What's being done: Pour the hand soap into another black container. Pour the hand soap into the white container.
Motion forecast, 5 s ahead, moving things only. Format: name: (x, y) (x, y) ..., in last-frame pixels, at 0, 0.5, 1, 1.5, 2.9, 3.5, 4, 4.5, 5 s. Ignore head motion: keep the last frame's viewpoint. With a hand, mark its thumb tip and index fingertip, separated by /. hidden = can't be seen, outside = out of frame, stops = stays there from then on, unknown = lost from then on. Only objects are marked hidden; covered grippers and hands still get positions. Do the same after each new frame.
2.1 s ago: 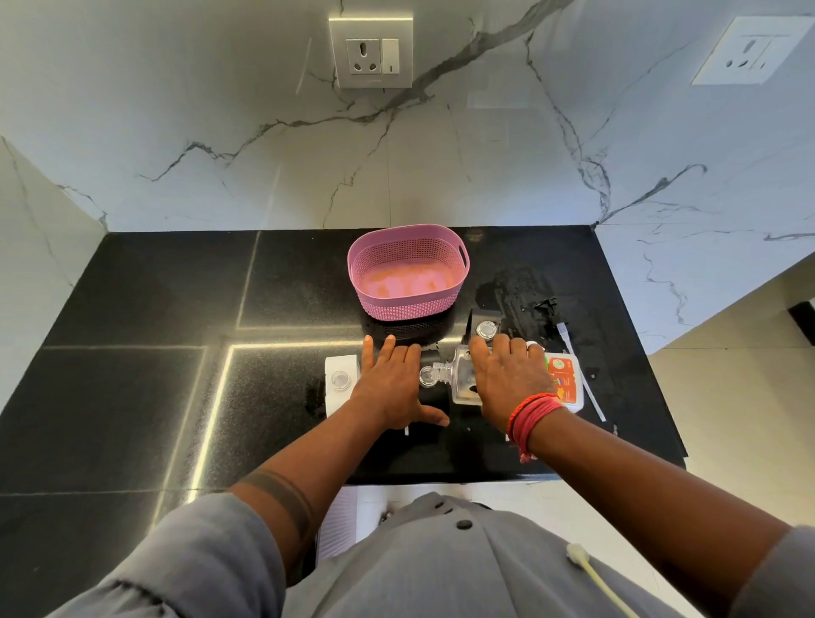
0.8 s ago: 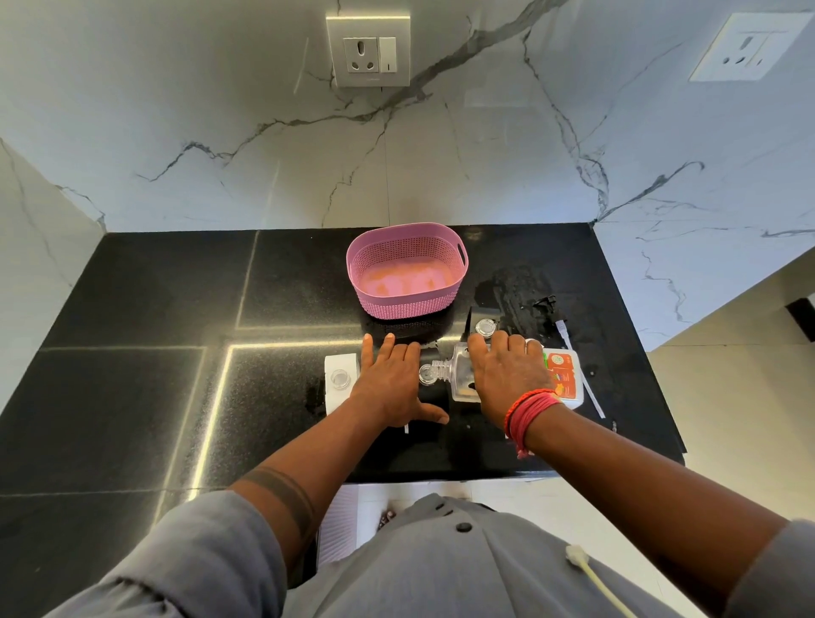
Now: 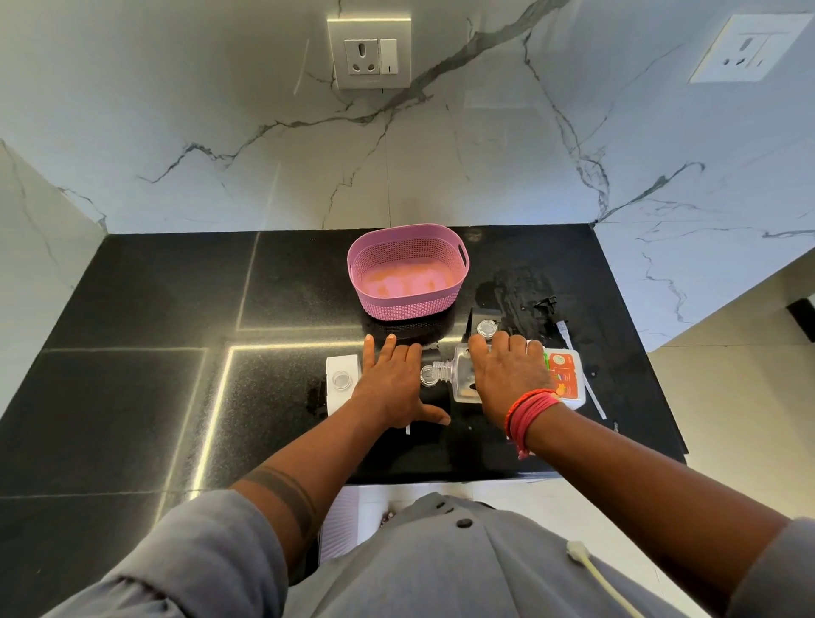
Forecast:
clear hand soap bottle: (513, 376) (514, 376) (515, 377) (514, 376) (515, 376) (514, 377) (511, 382) (482, 385) (488, 397)
black container: (430, 381) (431, 381) (430, 382) (430, 381) (430, 381) (431, 382) (431, 382) (430, 381) (439, 342)
left hand: (452, 416)/(414, 341) (452, 416)/(414, 341) (452, 416)/(414, 342) (451, 416)/(413, 342) (452, 415)/(415, 341) (451, 415)/(414, 341) (452, 415)/(414, 341) (439, 422)/(415, 339) (448, 376)/(426, 305)
right hand: (483, 377)/(481, 338) (483, 371)/(481, 339) (482, 377)/(481, 339) (483, 373)/(482, 338) (481, 378)/(481, 338) (479, 370)/(482, 339) (484, 380)/(481, 337) (464, 418)/(486, 356) (463, 424)/(493, 362)

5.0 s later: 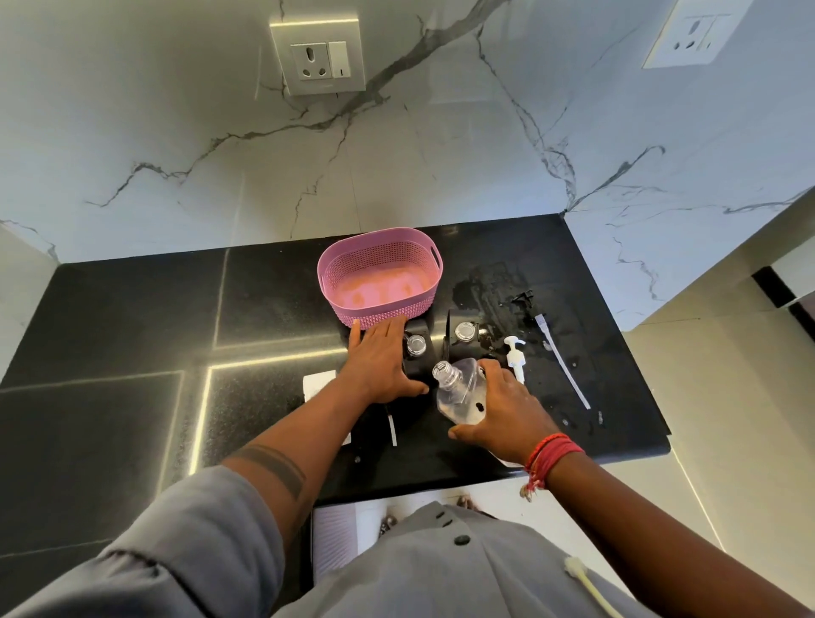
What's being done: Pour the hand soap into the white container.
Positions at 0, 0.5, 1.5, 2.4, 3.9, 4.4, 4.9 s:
clear hand soap bottle: (471, 403) (460, 405) (389, 404) (399, 393) (401, 384) stops
black container: (416, 352) (420, 344) (400, 346) stops
small white bottle: (321, 392) (321, 392) (330, 402) stops
left hand: (429, 384)/(401, 313) (428, 380)/(404, 306) (352, 432)/(303, 368) (348, 449)/(309, 368) stops
right hand: (448, 433)/(473, 366) (440, 439)/(460, 368) (371, 441)/(376, 373) (376, 401)/(369, 365) (370, 400)/(367, 361) stops

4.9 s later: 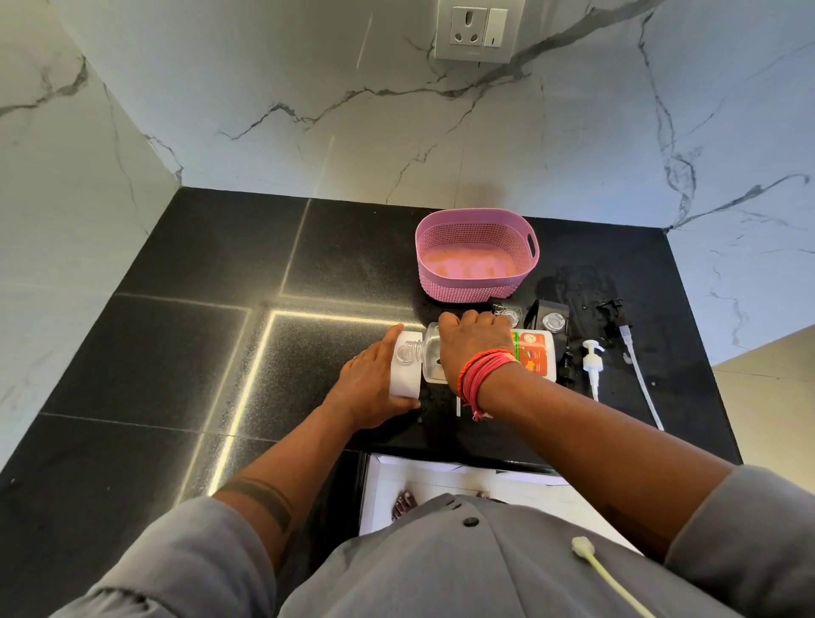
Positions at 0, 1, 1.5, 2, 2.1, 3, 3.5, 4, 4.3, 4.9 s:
clear hand soap bottle: (486, 354) (486, 354) (486, 354) (486, 354) (486, 354) (486, 353) (486, 353) (486, 358) (481, 370) (546, 364)
left hand: (419, 406)/(396, 321) (421, 406)/(396, 321) (420, 406)/(396, 321) (421, 406)/(396, 321) (421, 406)/(397, 321) (420, 406)/(396, 321) (421, 407)/(396, 321) (420, 406)/(397, 321) (422, 407)/(396, 320) (543, 394)/(538, 304)
right hand: (456, 360)/(457, 326) (453, 362)/(456, 326) (453, 363)/(456, 326) (452, 363)/(456, 325) (453, 365)/(456, 325) (455, 373)/(457, 325) (455, 373)/(456, 325) (458, 373)/(459, 330) (454, 399)/(465, 342) (516, 393)/(545, 327)

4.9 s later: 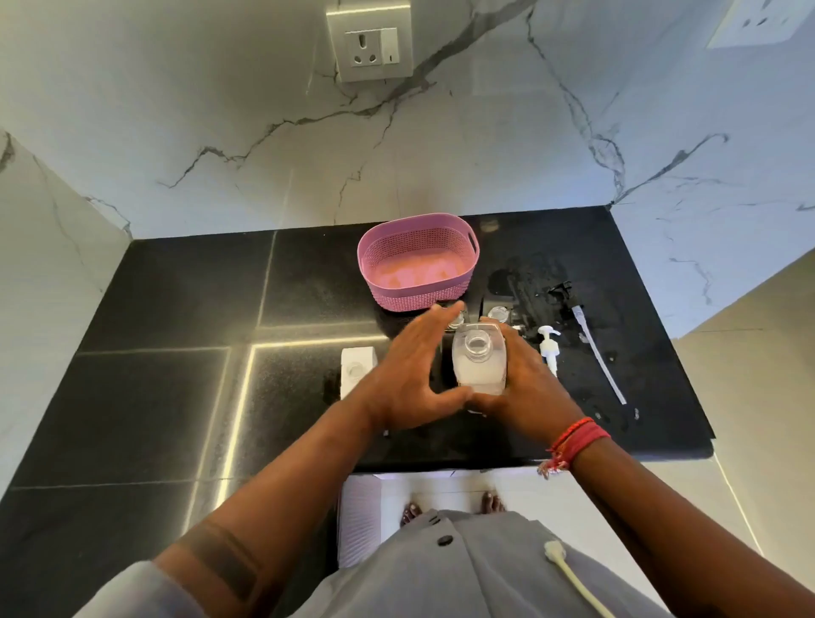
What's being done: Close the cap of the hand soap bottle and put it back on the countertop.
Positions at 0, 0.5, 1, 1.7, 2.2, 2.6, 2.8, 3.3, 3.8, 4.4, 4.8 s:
clear hand soap bottle: (480, 361) (543, 357) (570, 353) (586, 337) (593, 307) (586, 297) (580, 296) (587, 286) (587, 294) (579, 290) (575, 293)
black pump with long tube: (579, 316) (579, 316) (579, 316) (575, 303) (693, 158) (739, 105) (749, 94) (628, 216) (621, 232) (618, 224) (620, 231)
left hand: (474, 391)/(459, 304) (567, 380)/(550, 310) (599, 377)/(575, 307) (610, 358)/(586, 292) (629, 314)/(597, 253) (623, 301)/(587, 243) (618, 299)/(582, 240) (628, 287)/(594, 224) (630, 295)/(588, 230) (621, 288)/(580, 222) (613, 293)/(576, 227)
right hand: (453, 394)/(476, 324) (560, 386)/(554, 322) (570, 318)/(586, 307) (574, 317)/(582, 302) (686, 168)/(712, 130) (738, 120)/(758, 73) (752, 110)/(766, 62) (623, 238)/(620, 208) (612, 259)/(616, 229) (606, 251)/(622, 218) (600, 251)/(619, 221)

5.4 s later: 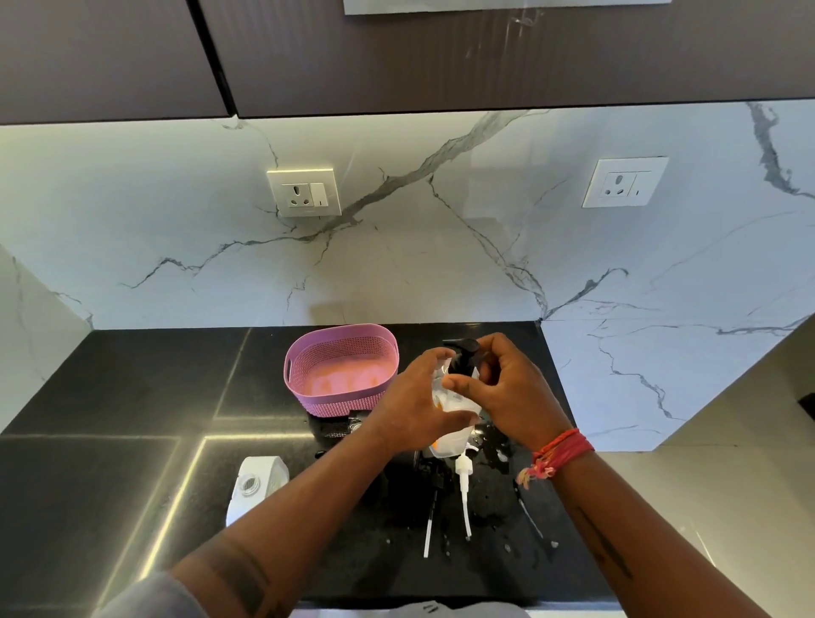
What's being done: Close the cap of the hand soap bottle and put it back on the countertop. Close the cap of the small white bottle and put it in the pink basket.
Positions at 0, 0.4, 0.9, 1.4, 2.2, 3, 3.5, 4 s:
clear hand soap bottle: (455, 409) (454, 405) (453, 404) (455, 392) (469, 357) stops
black pump with long tube: (462, 357) (462, 350) (459, 353) (461, 346) (477, 316) stops
white pump cap: (463, 474) (463, 474) (463, 474) (463, 474) (463, 474) (422, 385) (243, 429) (187, 444)
left hand: (476, 414)/(451, 350) (477, 410)/(454, 347) (473, 406)/(453, 347) (467, 409)/(441, 333) (400, 470)/(401, 397) (370, 467)/(355, 397) (287, 503)/(246, 439) (278, 507)/(246, 444)
right hand: (449, 376)/(466, 349) (452, 372)/(459, 347) (449, 373)/(461, 343) (450, 360)/(456, 344) (475, 359)/(495, 345) (424, 386)/(437, 382) (264, 447)/(269, 420) (224, 459)/(225, 435)

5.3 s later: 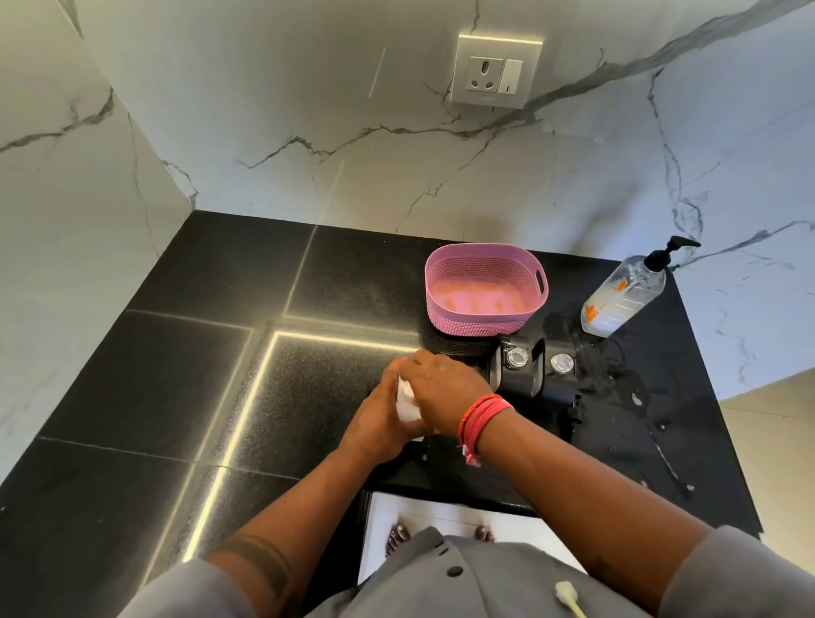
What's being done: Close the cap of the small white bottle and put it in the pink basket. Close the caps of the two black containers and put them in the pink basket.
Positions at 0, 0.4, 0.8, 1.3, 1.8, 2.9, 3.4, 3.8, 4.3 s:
small white bottle: (409, 406) (409, 403) (412, 400) (415, 398) (417, 394) (474, 265) (474, 270) (473, 272) (485, 276)
white pump cap: (407, 389) (408, 381) (415, 383) (417, 382) (419, 383) (476, 247) (482, 256) (473, 252) (485, 252)
black pump with short tube: (467, 433) (467, 433) (467, 433) (467, 433) (467, 433) (467, 433) (459, 375) (458, 374) (547, 307)
left hand: (437, 429)/(414, 361) (434, 430)/(410, 360) (439, 427)/(415, 361) (437, 428)/(410, 362) (433, 423)/(405, 359) (484, 281)/(457, 248) (489, 298)/(458, 266) (479, 292)/(453, 259) (471, 339)/(466, 325)
right hand: (412, 395)/(401, 367) (406, 402)/(407, 366) (408, 401)/(413, 373) (406, 404)/(421, 380) (413, 408)/(424, 373) (449, 413)/(448, 379) (465, 392)/(456, 388) (466, 392)/(455, 383) (526, 316)/(540, 304)

